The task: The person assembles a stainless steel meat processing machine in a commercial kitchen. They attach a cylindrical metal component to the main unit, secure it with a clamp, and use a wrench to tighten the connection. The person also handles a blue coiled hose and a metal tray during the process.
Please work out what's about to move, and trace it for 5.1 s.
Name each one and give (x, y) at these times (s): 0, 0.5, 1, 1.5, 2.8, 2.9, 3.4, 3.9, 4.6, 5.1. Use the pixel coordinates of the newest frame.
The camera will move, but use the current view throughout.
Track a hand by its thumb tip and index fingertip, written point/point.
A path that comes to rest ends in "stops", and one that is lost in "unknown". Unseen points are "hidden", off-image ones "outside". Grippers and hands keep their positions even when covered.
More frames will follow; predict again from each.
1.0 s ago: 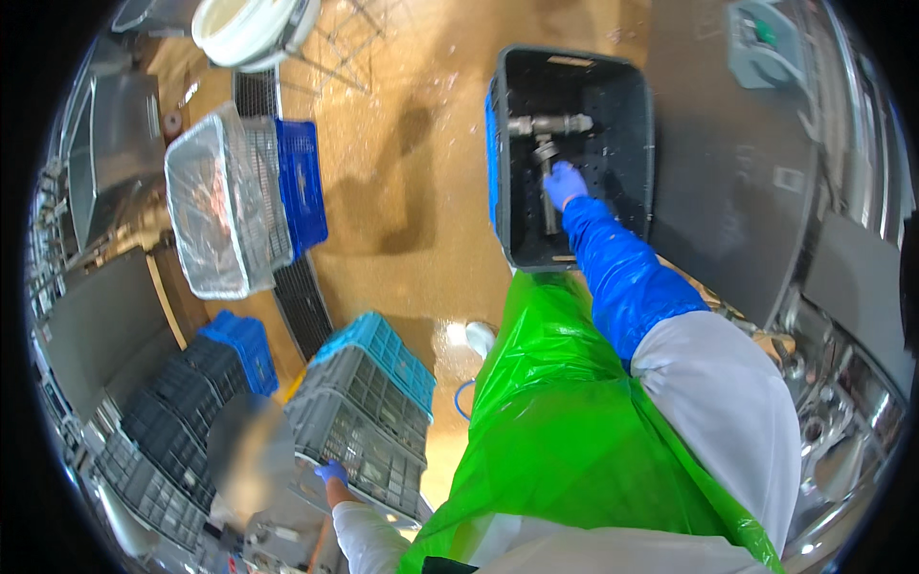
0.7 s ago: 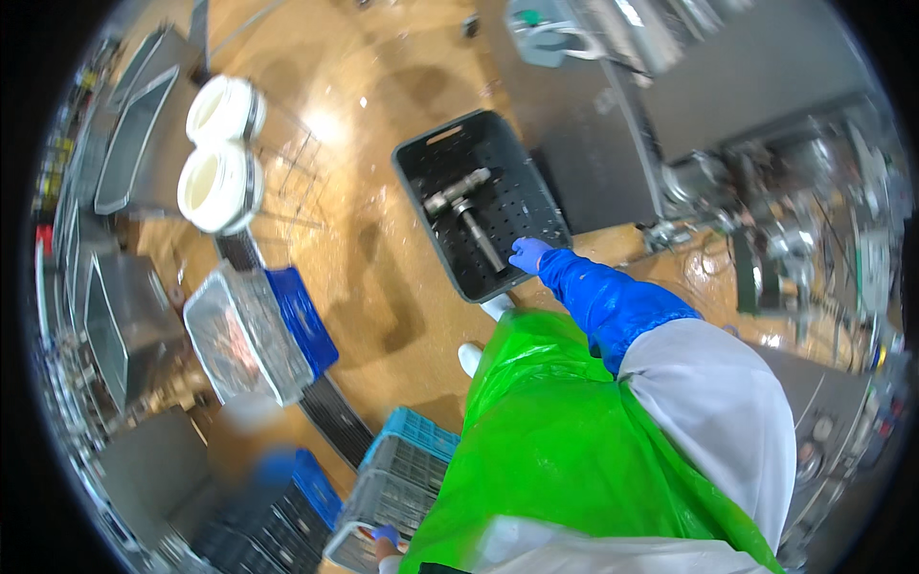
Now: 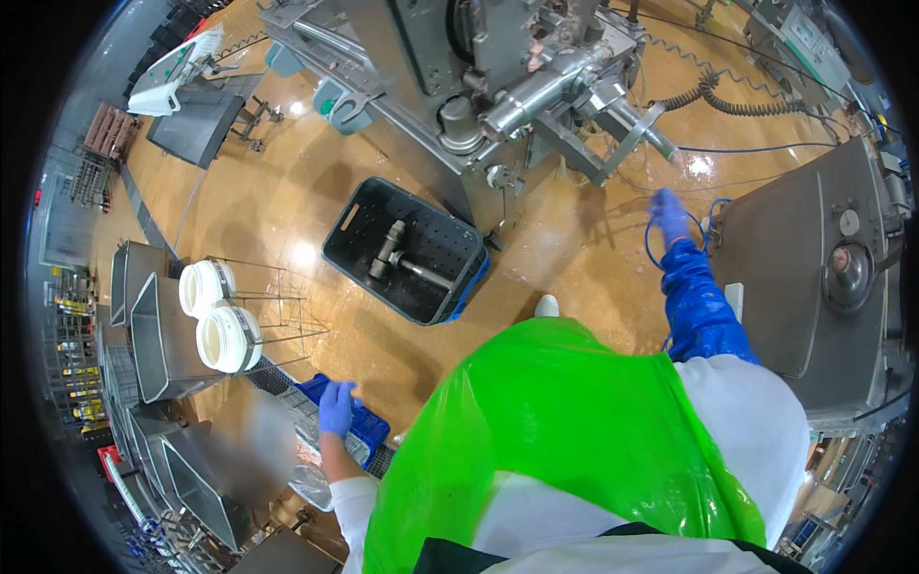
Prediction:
large double-ended steel wrench: (352, 103) (352, 103) (361, 106) (366, 109) (452, 74) (455, 56) (342, 202) (376, 129) (379, 120) (383, 111)
smaller double-ended steel wrench: hidden hidden (501, 203) (501, 203) (501, 203) (501, 203) (501, 203) (501, 203) (536, 219) (646, 49)
left hand: (347, 384)/(353, 387) (423, 236)/(427, 226) (360, 118)/(344, 103) (365, 122)/(361, 110) (464, 44)/(492, 32) (453, 14)/(477, 10) (350, 189)/(337, 189) (383, 112)/(369, 110) (390, 97)/(389, 97) (331, 83)/(330, 65)
right hand: (661, 191)/(655, 192) (643, 137)/(630, 150) (680, 162)/(679, 158) (682, 166)/(682, 165) (676, 167)/(665, 153) (678, 171)/(670, 156) (723, 173)/(717, 169) (503, 227)/(520, 213) (527, 222)/(532, 230) (668, 60)/(655, 58)

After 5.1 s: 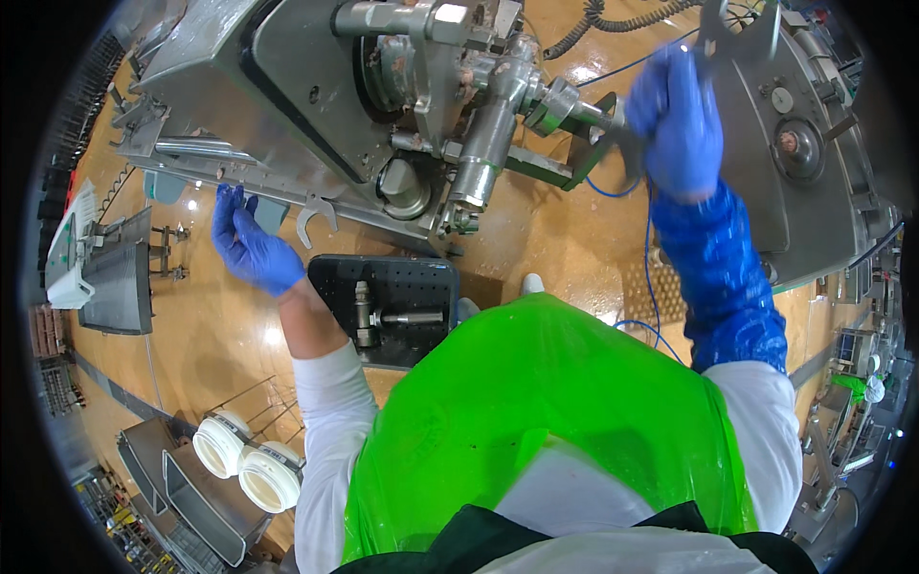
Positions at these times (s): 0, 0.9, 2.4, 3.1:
smaller double-ended steel wrench: (678, 93) hidden (493, 17) (361, 319)
left hand: (243, 212)/(230, 191) outside (538, 39)/(531, 43) (277, 385)/(336, 287)
right hand: (666, 71)/(646, 67) outside outside (634, 119)/(620, 139)

